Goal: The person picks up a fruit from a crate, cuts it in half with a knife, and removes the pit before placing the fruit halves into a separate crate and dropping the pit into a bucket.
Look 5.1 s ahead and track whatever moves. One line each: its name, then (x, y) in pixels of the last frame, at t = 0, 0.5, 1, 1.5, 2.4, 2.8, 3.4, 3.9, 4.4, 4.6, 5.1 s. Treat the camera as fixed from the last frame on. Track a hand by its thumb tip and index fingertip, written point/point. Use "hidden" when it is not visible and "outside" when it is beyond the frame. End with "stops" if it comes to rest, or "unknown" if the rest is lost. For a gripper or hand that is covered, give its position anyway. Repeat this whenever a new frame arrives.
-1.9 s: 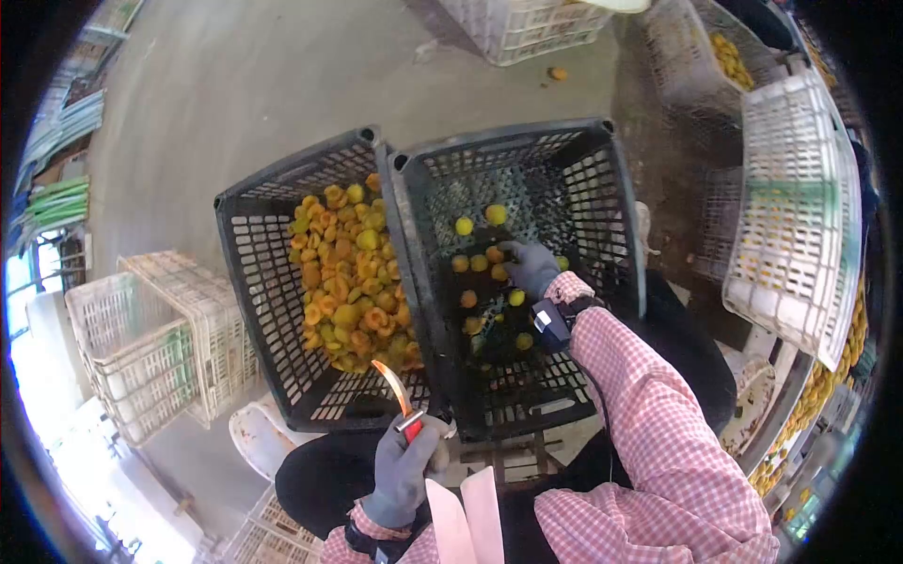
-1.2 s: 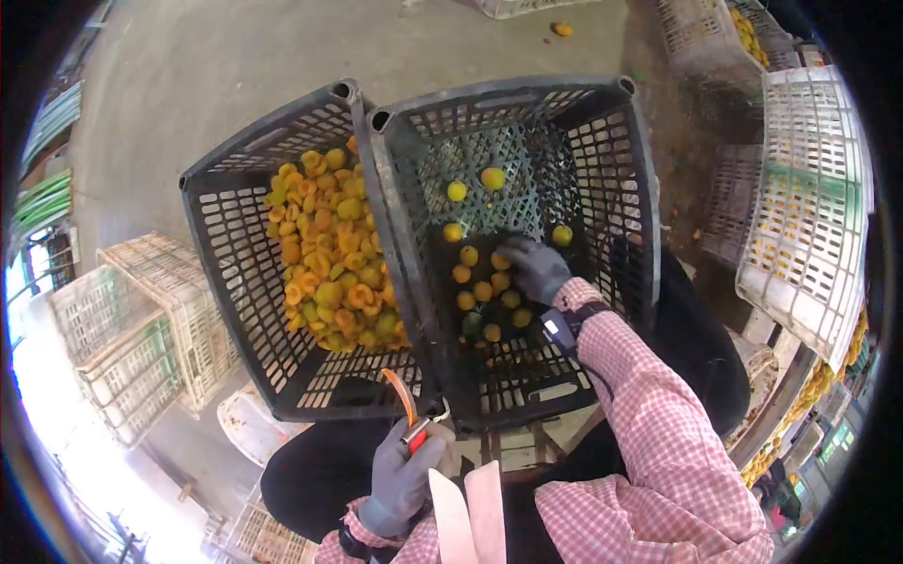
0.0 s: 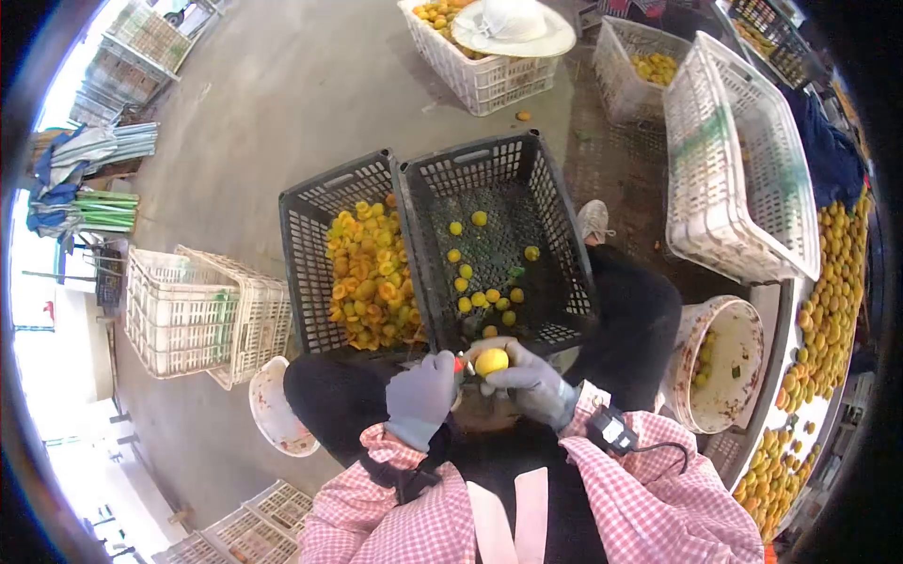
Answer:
red-handled curved knife: (461, 364) (479, 449) (490, 449) (482, 472) (471, 467) (466, 463) (461, 475) (469, 459) (423, 447) (429, 463) (481, 473)
yellow apricot: (491, 362) (505, 420) (540, 429) (517, 437) (516, 440) (504, 446) (506, 456) (497, 454) (538, 406) (532, 430) (531, 467)
left hand: (457, 374)/(442, 366) (487, 444)/(476, 436) (488, 436)/(474, 421) (493, 468)/(486, 447) (484, 466)/(464, 441) (480, 458)/(461, 443) (470, 457)/(450, 446) (470, 443)/(454, 437) (444, 440)/(432, 428) (461, 450)/(456, 431) (473, 449)/(471, 429)
right hand: (486, 383)/(473, 356) (523, 416)/(493, 394) (547, 450)/(525, 394) (499, 448)/(490, 426) (493, 452)/(489, 427) (492, 462)/(482, 428) (494, 479)/(487, 438) (477, 476)/(474, 435) (549, 420)/(534, 371) (516, 457)/(521, 398) (512, 504)/(512, 439)

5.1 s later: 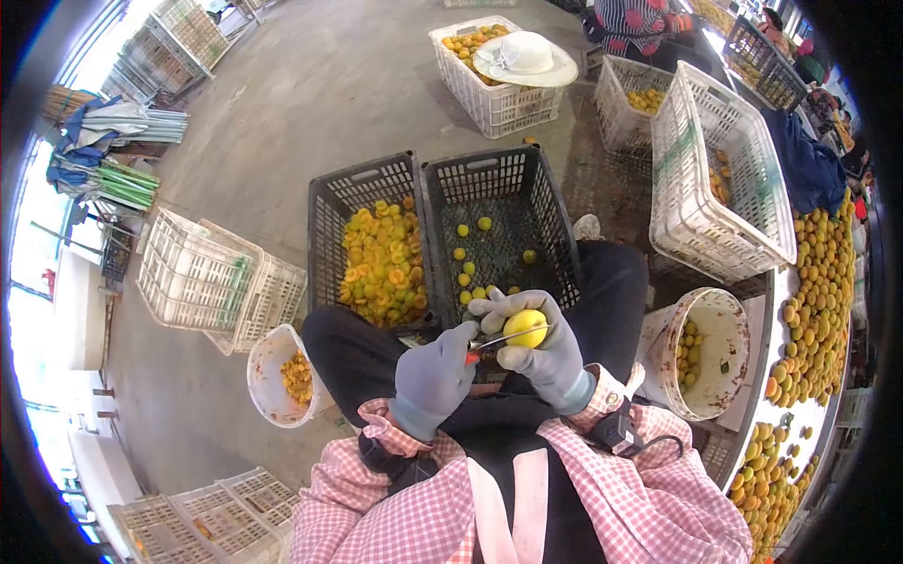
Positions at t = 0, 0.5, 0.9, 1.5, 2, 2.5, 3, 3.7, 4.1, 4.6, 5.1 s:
red-handled curved knife: (480, 347) (482, 325) (484, 303) (436, 289) (498, 319) (469, 275) (523, 275) stops
yellow apricot: (525, 330) (523, 318) (514, 294) (528, 294) (504, 344) (525, 331) (519, 340) (507, 345) (506, 334) (505, 333) (521, 321)
left hand: (471, 355)/(471, 322) (471, 339)/(466, 310) (464, 322)/(462, 296) (461, 318)/(452, 302) (519, 365)/(498, 303) (497, 289)/(468, 257) (542, 363)/(518, 304) (538, 363)/(501, 325) (530, 343)/(493, 319) (530, 334)/(497, 314) (545, 326)/(510, 308)
right hand: (508, 365)/(507, 310) (498, 328)/(508, 294) (494, 311)/(499, 267) (552, 274)/(515, 280) (511, 311)/(483, 322) (531, 296)/(517, 329) (506, 344)/(489, 318) (502, 306)/(474, 315) (511, 294)/(489, 303) (507, 300)/(481, 311) (536, 282)/(510, 295)

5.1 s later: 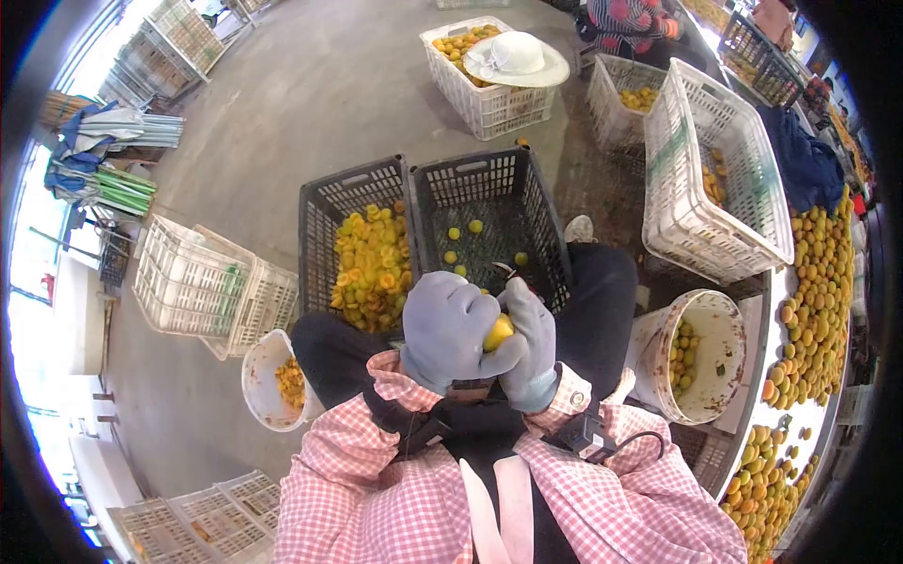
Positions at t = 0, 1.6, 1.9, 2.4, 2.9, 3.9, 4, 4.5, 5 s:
red-handled curved knife: (506, 271) (506, 271) (506, 271) (506, 271) (500, 278) (386, 236) (385, 229) (397, 227) (395, 219)
yellow apricot: (497, 331) (692, 281) hidden hidden hidden hidden hidden hidden hidden
yellow-green apricot: (521, 258) (521, 258) (521, 258) (521, 258) (521, 258) (521, 258) (518, 257) (499, 245) (464, 226)
yellow apricot: (460, 271) (460, 271) (460, 271) (460, 271) (460, 271) (460, 271) (460, 271) (460, 254) (461, 227)
left hand: (522, 336)/(485, 318) (403, 242)/(419, 257) (412, 242)/(426, 255) (394, 248)/(410, 257) (410, 255)/(426, 261) (392, 261)/(394, 263) (391, 255)/(393, 259) (403, 260)/(407, 266) (407, 250)/(414, 253)
right hand: (512, 291)/(487, 304) (698, 279)/(685, 267) (616, 221)/(613, 213) (518, 296)/(527, 291) (509, 302)/(514, 293) (446, 240)/(439, 237) (483, 241)/(483, 232) (467, 280)/(458, 267) (472, 217)/(450, 224)

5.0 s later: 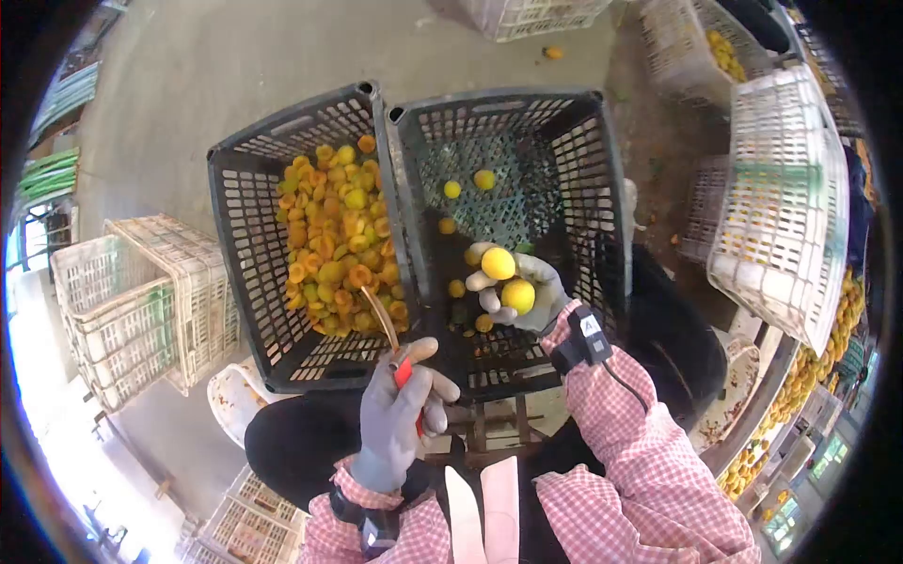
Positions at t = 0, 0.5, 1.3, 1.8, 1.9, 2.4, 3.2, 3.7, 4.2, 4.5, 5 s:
red-handled curved knife: (399, 362) (439, 478) (536, 497) (573, 519) (577, 539) outside outside outside (540, 557) (479, 552) (542, 559)
yellow-green apricot: (518, 296) (688, 481) (720, 510) (655, 534) (639, 538) outside outside outside outside (641, 559) outside
yellow apricot: (498, 264) (702, 433) hidden hidden hidden hidden hidden hidden hidden hidden hidden
left hand: (420, 372)/(426, 349) (447, 458)/(454, 420) (553, 486)/(546, 458) (567, 521)/(561, 504) (571, 542)/(562, 525) (566, 554)/(570, 547) (543, 561)/(535, 555) (541, 557)/(528, 551) (549, 548)/(543, 536) (493, 548)/(483, 537) (547, 552)/(553, 541)
right hand: (522, 251)/(477, 251) (728, 417)/(691, 426) (706, 503)/(714, 466) (591, 528)/(587, 516) (600, 542)/(609, 506) outside/(624, 546) outside outside outside (653, 542)/(665, 491) outside/(607, 560)

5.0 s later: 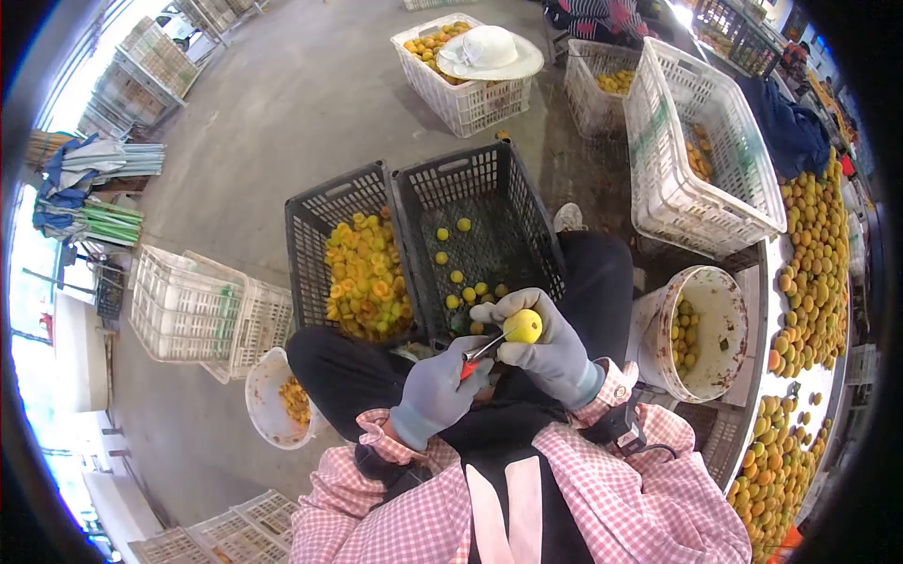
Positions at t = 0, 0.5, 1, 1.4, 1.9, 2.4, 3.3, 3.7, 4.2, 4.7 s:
red-handled curved knife: (473, 361) (478, 364) (474, 367) (466, 310) (475, 302) (464, 283) (447, 253) stops
yellow-green apricot: (522, 327) (509, 345) (534, 280) (507, 319) (503, 336) (516, 331) (506, 316) (495, 321) (493, 341) (485, 314)
left hand: (484, 370)/(480, 342) (468, 373)/(464, 342) (476, 377)/(470, 359) (489, 341)/(468, 302) (493, 328)/(466, 293) (521, 349)/(494, 294) (511, 309)/(494, 316) (518, 339)/(474, 299) (515, 357)/(469, 333) (478, 301)/(474, 300)
right hand: (502, 356)/(504, 303) (494, 373)/(493, 331) (557, 269)/(526, 247) (526, 292)/(504, 299) (509, 308)/(489, 319) (516, 308)/(502, 320) (519, 274)/(501, 299) (480, 293)/(463, 288) (476, 314)/(457, 317) (486, 267)/(479, 293)

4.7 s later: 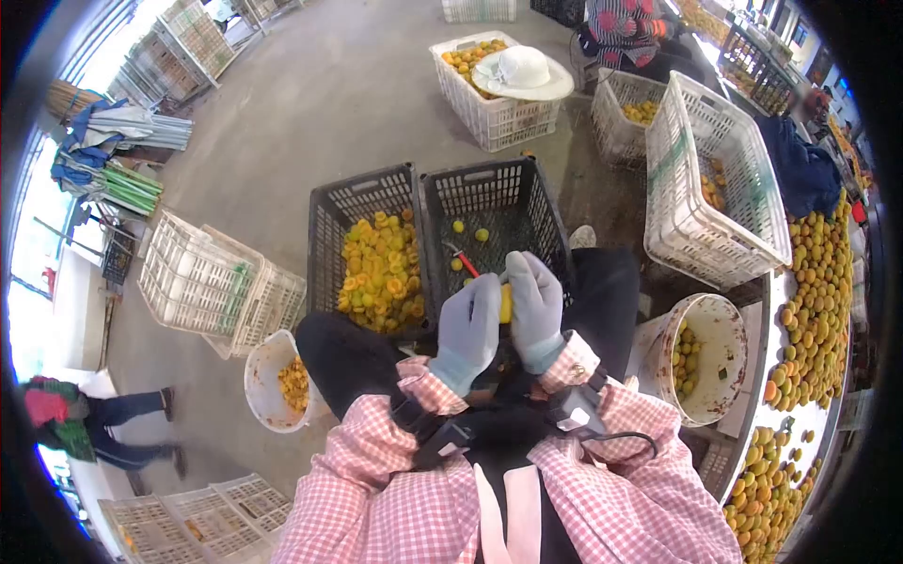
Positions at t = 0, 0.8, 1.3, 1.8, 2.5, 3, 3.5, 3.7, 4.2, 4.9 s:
yellow-green apricot: (505, 303) (517, 311) (504, 299) (521, 313) (497, 335) (490, 350) (489, 354) (600, 344) hidden hidden
left hand: (499, 291)/(494, 292) (539, 318)/(513, 306) (512, 275)/(507, 301) (546, 339)/(508, 307) (514, 363)/(484, 310) (506, 375)/(480, 331) (510, 371)/(493, 328) (520, 310)/(506, 309) (482, 322)/(482, 342) (410, 260)/(415, 270)
right hand: (512, 257)/(503, 281) (544, 262)/(521, 291) (523, 257)/(506, 274) (541, 271)/(503, 299) (519, 293)/(481, 305) (521, 304)/(475, 307) (511, 313)/(476, 353) (622, 320)/(585, 348) (619, 341)/(598, 355) (522, 255)/(525, 254)

